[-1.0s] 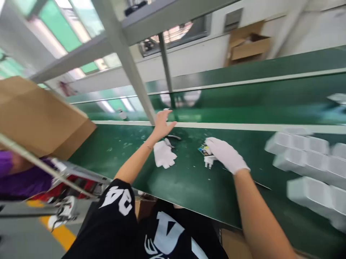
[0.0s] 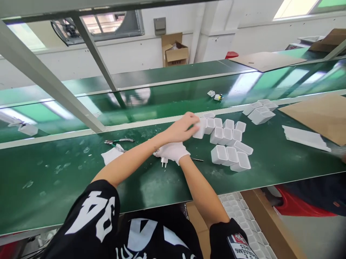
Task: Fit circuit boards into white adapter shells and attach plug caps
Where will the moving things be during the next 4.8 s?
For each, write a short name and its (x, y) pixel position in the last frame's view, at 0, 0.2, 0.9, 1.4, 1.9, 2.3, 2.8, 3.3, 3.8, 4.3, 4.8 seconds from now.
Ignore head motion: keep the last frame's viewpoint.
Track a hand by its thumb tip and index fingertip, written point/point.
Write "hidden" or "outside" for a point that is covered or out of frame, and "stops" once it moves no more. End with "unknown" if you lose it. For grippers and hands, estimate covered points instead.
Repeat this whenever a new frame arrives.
circuit board with wired plug cap: (163, 158) (156, 152) (151, 140) (139, 152) (137, 155) (137, 155) (136, 154) (137, 155) (133, 155) (139, 160) (133, 152)
white adapter shell: (199, 128) (153, 129) (135, 152) (132, 154) (129, 155) (129, 156) (131, 156) (131, 157) (132, 158) (135, 162) (135, 153)
left hand: (195, 128)/(196, 130) (151, 128)/(152, 127) (138, 159)/(135, 142) (135, 160)/(132, 140) (133, 160)/(130, 141) (133, 160)/(131, 141) (133, 159)/(134, 143) (133, 159)/(133, 143) (135, 161)/(135, 147) (138, 166)/(136, 151) (137, 159)/(131, 145)
right hand: (154, 154)/(161, 151) (155, 161)/(161, 151) (146, 144)/(147, 138) (138, 158)/(139, 150) (134, 160)/(139, 155) (134, 160)/(139, 156) (133, 158)/(137, 154) (134, 160)/(138, 155) (129, 164)/(134, 156) (130, 164)/(131, 154) (148, 113)/(155, 105)

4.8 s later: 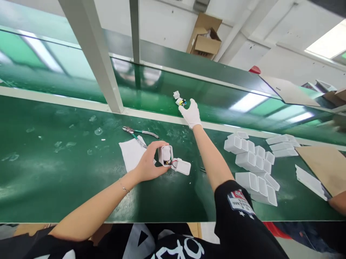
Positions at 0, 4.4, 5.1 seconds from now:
circuit board with wired plug cap: (167, 155) (188, 175) (189, 174)
white adapter shell: (165, 155) (187, 172) (181, 168)
left hand: (169, 164)/(167, 147) (187, 177)/(192, 165) (180, 171)/(190, 162)
right hand: (181, 108)/(188, 101) (197, 155)/(185, 151) (190, 167)/(193, 172)

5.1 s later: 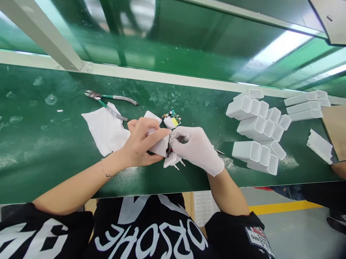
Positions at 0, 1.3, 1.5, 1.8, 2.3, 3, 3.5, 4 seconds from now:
circuit board with wired plug cap: (171, 150) (169, 151) (169, 149) (169, 148) (162, 141) hidden hidden hidden
white adapter shell: (160, 142) (165, 144) (167, 144) (168, 145) (166, 139) (150, 122) (160, 135) (134, 174)
left hand: (161, 146)/(171, 135) (168, 149)/(172, 135) (166, 150)/(173, 138) (170, 153)/(173, 135) (170, 162)/(165, 128) (133, 111)/(165, 122) (155, 153)/(162, 123) (134, 189)/(137, 160)
right hand: (173, 141)/(176, 147) (166, 139)/(163, 119) (161, 146)/(154, 124) (163, 147)/(158, 117) (193, 122)/(188, 126) (184, 120)/(175, 127) (186, 121)/(178, 128) (190, 115)/(186, 126)

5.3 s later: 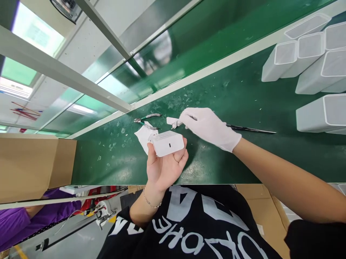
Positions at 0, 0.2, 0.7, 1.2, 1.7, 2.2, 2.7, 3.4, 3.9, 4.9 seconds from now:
circuit board with wired plug cap: hidden hidden hidden (179, 145) (177, 135) (140, 81) (136, 88) (136, 88) (136, 88) hidden
white adapter shell: (168, 144) (169, 143) (169, 143) (178, 144) (176, 133) (141, 84) (134, 92) stops
circuit board with wired plug cap: (178, 122) (178, 122) (178, 122) (178, 122) (178, 122) (178, 122) (178, 122) (178, 122) (176, 121) (153, 135)
white adapter shell: (278, 62) (278, 62) (278, 62) (278, 62) (278, 62) (280, 54) (174, 106) (155, 122) (162, 130) (173, 141)
left hand: (149, 140)/(170, 134) (150, 138)/(170, 133) (153, 137)/(171, 132) (186, 155)/(183, 132) (189, 144)/(182, 119) (148, 69)/(144, 62) (179, 118)/(170, 100) (159, 130)/(151, 116) (166, 137)/(158, 122) (175, 147)/(167, 130)
right hand: (182, 118)/(180, 128) (183, 118)/(180, 128) (181, 116)/(178, 128) (173, 125)/(166, 138) (173, 126)/(169, 118) (266, 70)/(253, 76) (197, 101)/(189, 92) (190, 112)/(191, 101) (193, 124)/(189, 113) (174, 146)/(167, 142)

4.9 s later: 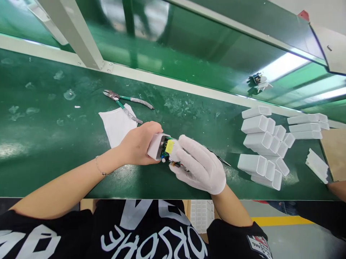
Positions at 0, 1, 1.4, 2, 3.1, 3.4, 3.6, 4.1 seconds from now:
left hand: (159, 155)/(161, 134) (162, 159)/(162, 137) (162, 160)/(163, 138) (164, 159)/(167, 141) (165, 157)/(168, 141) (166, 157)/(169, 141) (166, 157)/(169, 141) (167, 160)/(169, 143)

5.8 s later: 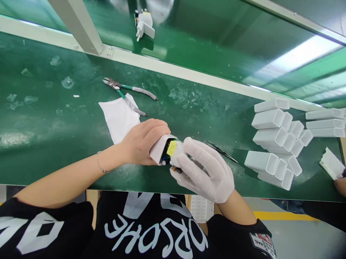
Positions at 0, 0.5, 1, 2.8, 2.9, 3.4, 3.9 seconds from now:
circuit board with wired plug cap: (172, 150) (172, 150) (171, 152) (246, 126) (246, 130) (190, 141) (158, 165)
white adapter shell: (160, 149) (160, 149) (161, 151) (239, 121) (236, 120) (188, 139) (167, 164)
circuit board with wired plug cap: (143, 22) (143, 22) (143, 22) (29, 71) (55, 98) (77, 119) (77, 119)
left hand: (171, 152)/(173, 137) (171, 154)/(173, 136) (172, 156)/(175, 138) (30, 81)/(20, 98) (53, 107)/(47, 121) (179, 155)/(197, 124) (166, 181)/(162, 149)
right hand: (178, 162)/(172, 159) (176, 163)/(170, 159) (172, 160)/(166, 157) (274, 107)/(233, 121) (271, 104)/(231, 120) (186, 149)/(181, 113) (258, 104)/(223, 92)

